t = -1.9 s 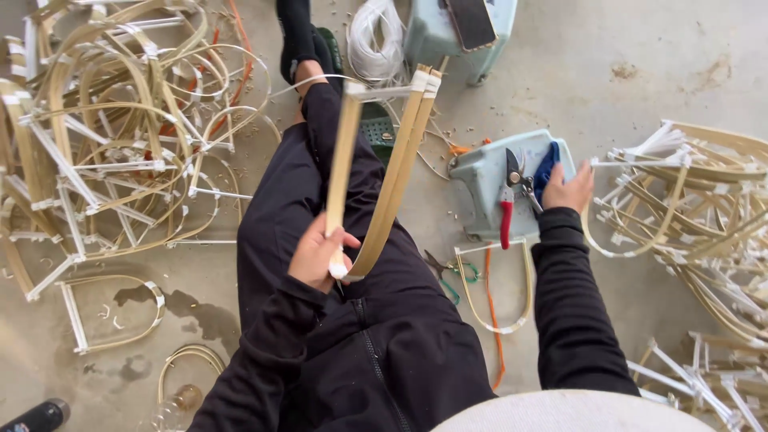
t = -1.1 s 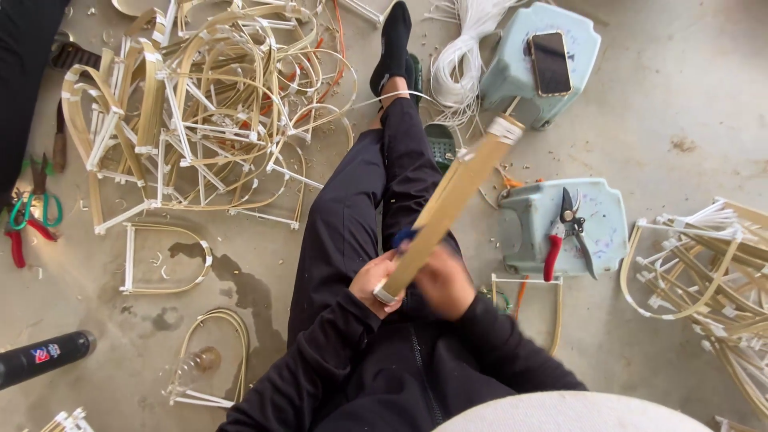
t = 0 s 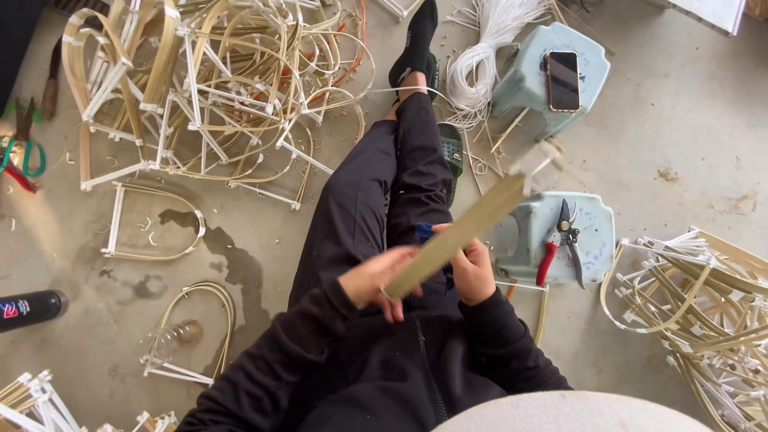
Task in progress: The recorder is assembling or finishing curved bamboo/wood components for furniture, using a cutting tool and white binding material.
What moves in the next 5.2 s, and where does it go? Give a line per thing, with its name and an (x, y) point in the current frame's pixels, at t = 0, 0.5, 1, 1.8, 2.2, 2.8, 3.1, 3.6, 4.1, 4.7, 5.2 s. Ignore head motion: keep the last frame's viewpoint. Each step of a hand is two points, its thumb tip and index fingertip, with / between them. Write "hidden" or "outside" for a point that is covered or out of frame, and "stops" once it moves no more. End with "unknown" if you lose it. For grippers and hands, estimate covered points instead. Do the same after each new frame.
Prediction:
wide U-shaped bamboo frame with white binding: (462, 230) (465, 232) (462, 211) (467, 192) (416, 179) hidden hidden hidden hidden hidden hidden
blue cloth: (430, 238) (493, 167) (425, 220) (451, 246) (421, 268) (607, 233) stops
U-shaped bamboo frame with white crossbars: (526, 312) (526, 312) (526, 312) (526, 312) (526, 312) (526, 312) (540, 312) (571, 250) (478, 259) (525, 267) (455, 276)
left hand: (407, 262)/(420, 249) (409, 273)/(428, 254) (407, 265)/(413, 257) (409, 257)/(421, 246) (371, 233)/(375, 225) (381, 216)/(381, 206) (407, 243)/(406, 229) (461, 274)/(450, 228) (407, 224)/(410, 196) (418, 269)/(423, 228) (398, 241)/(388, 200)
right hand: (446, 243)/(438, 238) (478, 209)/(477, 182) (440, 252)/(431, 227) (446, 269)/(441, 240) (448, 277)/(438, 252) (540, 276)/(542, 274) (497, 320)/(499, 314) (617, 315)/(613, 277) (531, 294)/(547, 272) (515, 285)/(537, 253) (501, 292)/(512, 256)

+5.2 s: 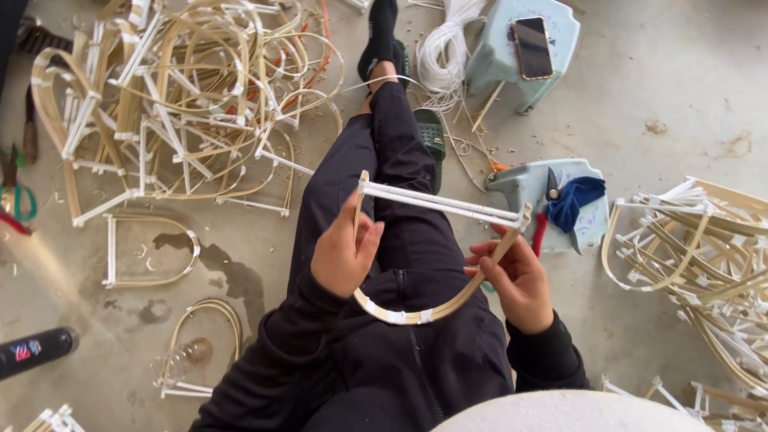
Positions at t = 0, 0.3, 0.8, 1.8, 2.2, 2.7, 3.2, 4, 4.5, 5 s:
U-shaped bamboo frame with white crossbars: (434, 252) (422, 255) (394, 259) (352, 310) (377, 347) (381, 361) (375, 358) (376, 360) (374, 300) (374, 335)
red-handled pruning shears: (548, 206) (548, 206) (548, 206) (556, 203) (494, 258) (450, 288) (458, 280) (455, 288) (463, 249) (456, 201)
left hand: (377, 227)/(361, 187) (358, 197)/(358, 169) (348, 175)/(347, 142) (399, 239)/(411, 220) (400, 242)/(415, 228) (403, 256)/(415, 234) (400, 253)/(412, 251) (409, 262)/(421, 263) (359, 207)/(364, 193) (366, 249)/(385, 242)
right hand: (487, 261)/(494, 225) (465, 311)/(479, 281) (464, 283)/(460, 253) (540, 226)/(580, 215) (494, 290)/(490, 271) (468, 315)/(461, 288) (474, 329)/(456, 273) (469, 334)/(450, 277) (457, 294)/(447, 260) (442, 253)/(432, 218)

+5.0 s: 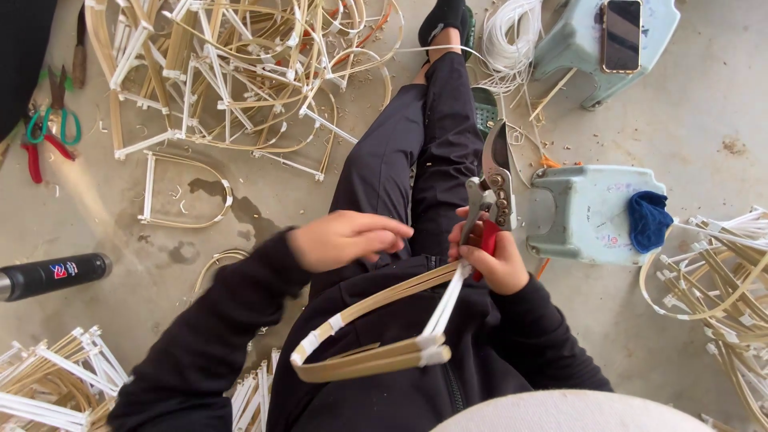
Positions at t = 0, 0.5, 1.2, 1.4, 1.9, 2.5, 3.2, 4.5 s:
U-shaped bamboo frame with white crossbars: (384, 324) (371, 303) (349, 275) (343, 278) (341, 289) (336, 266) (356, 356) (367, 350)
red-handled pruning shears: (491, 202) (509, 254) (439, 243) (439, 243) (439, 243) (452, 256) (481, 281) (478, 290)
left hand: (388, 239)/(408, 233) (413, 217)/(426, 208) (414, 303)/(427, 285) (417, 309)/(419, 289) (419, 316)/(417, 304) (393, 242)/(416, 216) (411, 243)/(429, 234) (423, 252)/(439, 244)
right hand: (465, 252)/(460, 213) (500, 292)/(504, 243) (452, 266)/(463, 289) (456, 297)/(460, 327) (444, 317)/(460, 340) (459, 283)/(460, 218) (488, 333)/(477, 282) (483, 341)/(477, 264)

